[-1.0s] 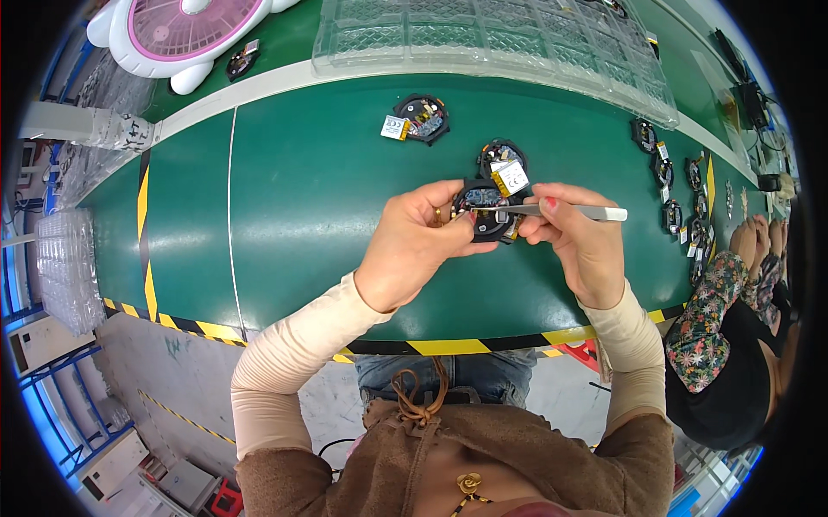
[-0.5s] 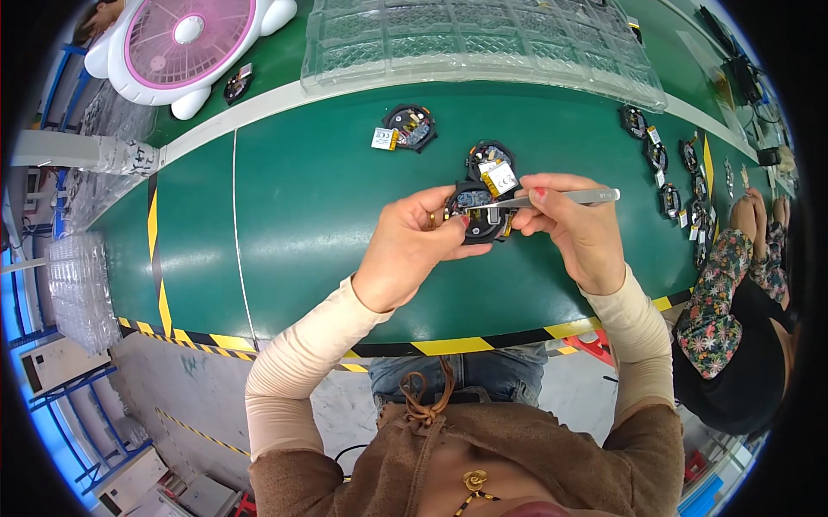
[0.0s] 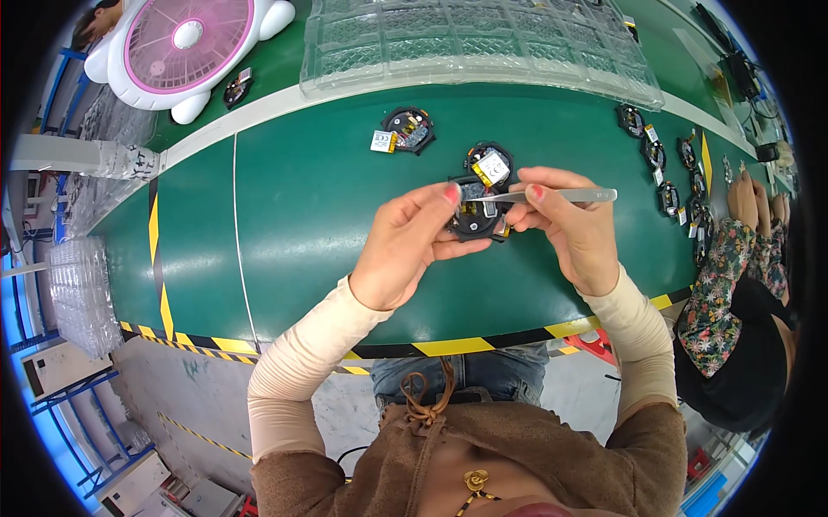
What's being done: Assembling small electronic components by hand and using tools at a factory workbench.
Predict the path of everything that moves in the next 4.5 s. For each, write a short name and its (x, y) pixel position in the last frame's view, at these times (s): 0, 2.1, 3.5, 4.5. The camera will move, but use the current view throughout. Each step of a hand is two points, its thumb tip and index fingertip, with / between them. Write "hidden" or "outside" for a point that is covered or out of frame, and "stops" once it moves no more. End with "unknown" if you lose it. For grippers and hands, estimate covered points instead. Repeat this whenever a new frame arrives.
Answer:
metal tweezers: (543, 196) (515, 220) (553, 224) (565, 252)
black watch case with battery: (475, 211) (604, 135) stops
left hand: (455, 200)/(479, 188) (464, 210)/(459, 175) (469, 220)/(463, 203) (468, 236)/(464, 229)
right hand: (537, 189)/(519, 171) (507, 227)/(499, 190) (507, 228)/(497, 200) (504, 248)/(498, 214)

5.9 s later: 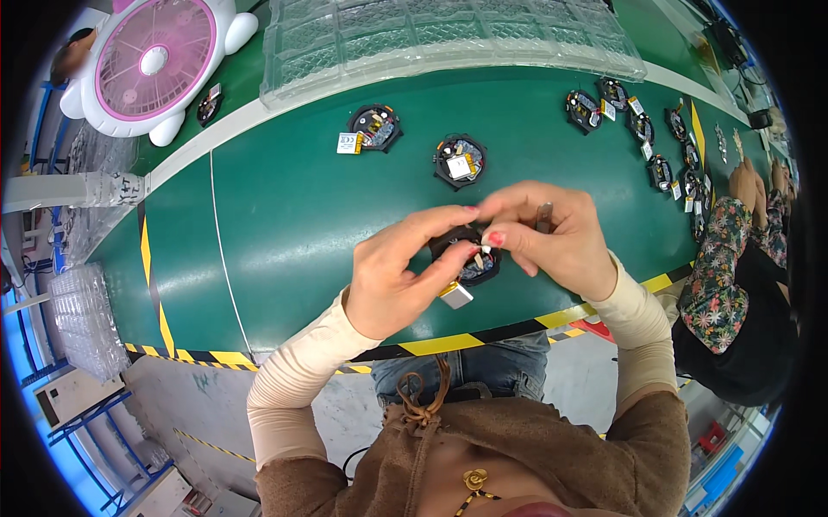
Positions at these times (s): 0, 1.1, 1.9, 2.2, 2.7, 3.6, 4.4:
metal tweezers: (543, 217) (535, 220) (534, 220) (518, 254) (515, 245) (493, 196) (492, 207)
black watch case with battery: (468, 256) (458, 234) (469, 259) (446, 223) (457, 225) (427, 205) (427, 203)
left hand: (458, 253)/(462, 211) (436, 231)/(441, 226) (463, 250)/(465, 212) (438, 216)/(435, 179) (439, 216)/(451, 183) (420, 204)/(443, 176) (418, 202)/(433, 176)
right hand: (491, 236)/(480, 229) (486, 237)/(471, 208) (488, 243)/(476, 235) (474, 274)/(471, 215) (491, 215)/(482, 199) (500, 194)/(477, 182) (489, 212)/(471, 195)

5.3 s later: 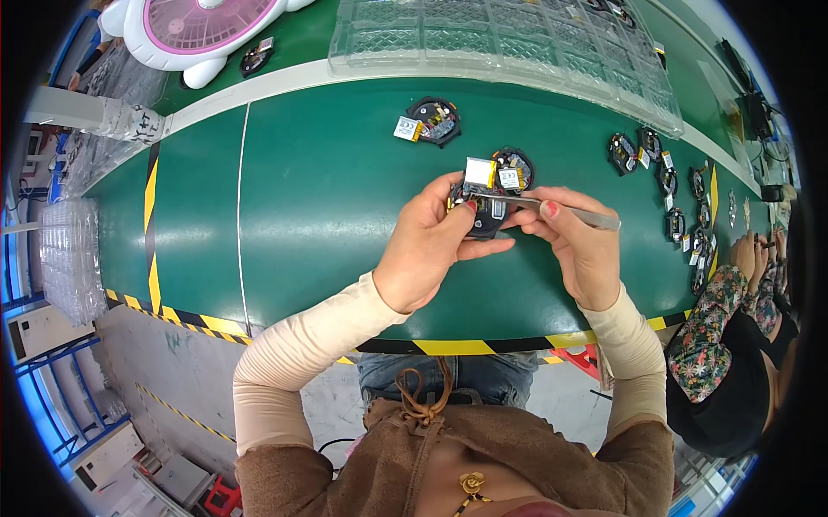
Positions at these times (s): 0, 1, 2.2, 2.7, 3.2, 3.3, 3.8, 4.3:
metal tweezers: (543, 207) (549, 209) hidden (570, 226) (539, 249) (536, 246) (523, 255) (517, 214)
black watch case with battery: (477, 209) (492, 210) (503, 229) (486, 205) (488, 194) (488, 194) (504, 202) (502, 199)
left hand: (473, 204)/(490, 179) (460, 179)/(496, 172) (485, 202)/(511, 199) (471, 185)/(494, 180) (461, 170)/(491, 168) (458, 168)/(491, 164) (477, 184)/(504, 169) (472, 187)/(495, 169)
right hand: (553, 204)/(533, 188) (559, 201)/(541, 190) (551, 227)/(543, 197) (565, 206)/(536, 190) (530, 231)/(492, 244) (529, 231)/(493, 244) (517, 232)/(484, 249) (516, 227)/(503, 245)

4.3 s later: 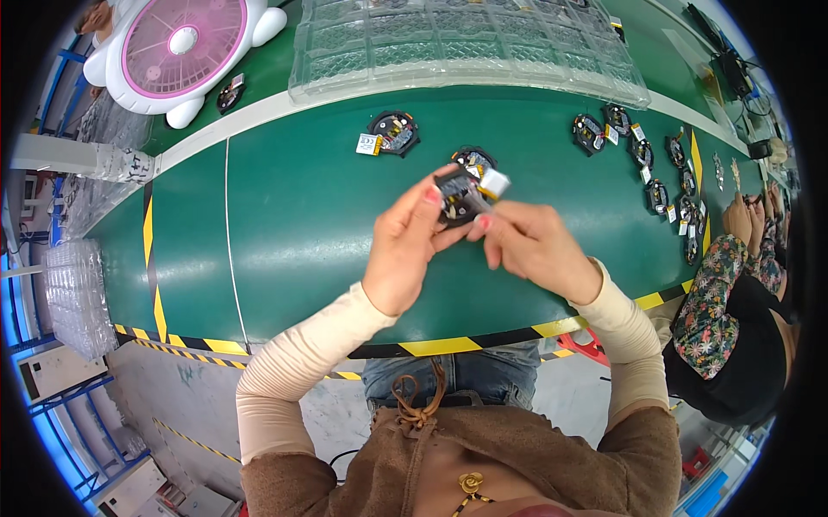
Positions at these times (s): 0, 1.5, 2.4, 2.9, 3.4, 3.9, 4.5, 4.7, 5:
metal tweezers: (484, 209) hidden (508, 175) (512, 190) (513, 198) (533, 193) (509, 212) (525, 209) (529, 217)
black watch case with battery: (458, 196) (490, 221) (612, 185) stops
black watch case with battery: (474, 163) (474, 163) (453, 199) (455, 212) (446, 198) (456, 185) (443, 203) (448, 212) (451, 212)
left hand: (433, 190)/(457, 170) (454, 206)/(472, 193) (448, 210)/(453, 172) (443, 211)/(438, 198) (436, 202)/(431, 190) (447, 211)/(436, 212) (439, 206)/(430, 199) (439, 209)/(430, 206) (440, 210)/(433, 209)
right hand: (483, 223)/(475, 242) (494, 203)/(505, 190) (472, 196)/(466, 170) (481, 204)/(466, 179) (474, 208)/(466, 174) (488, 191)/(478, 169) (470, 221)/(465, 187) (475, 217)/(465, 189) (477, 219)/(469, 187)

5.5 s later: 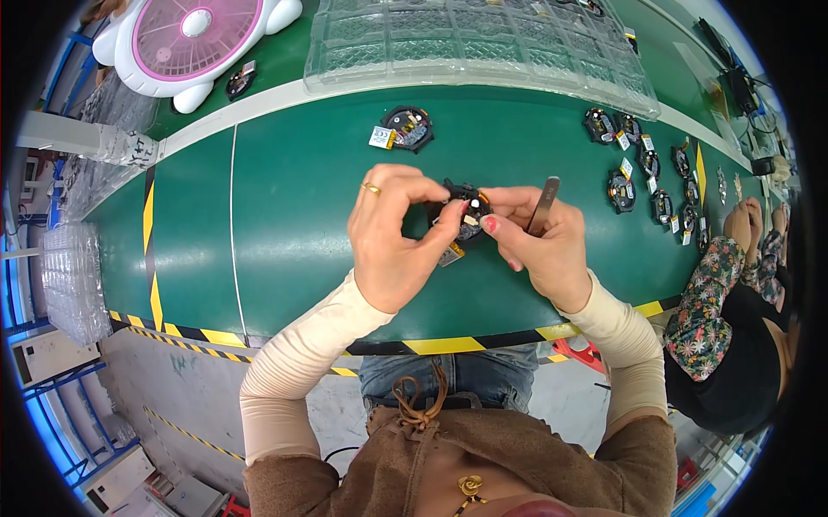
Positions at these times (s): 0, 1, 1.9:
left hand: (450, 204)/(440, 186) (446, 211)/(451, 206) (446, 213)/(449, 202)

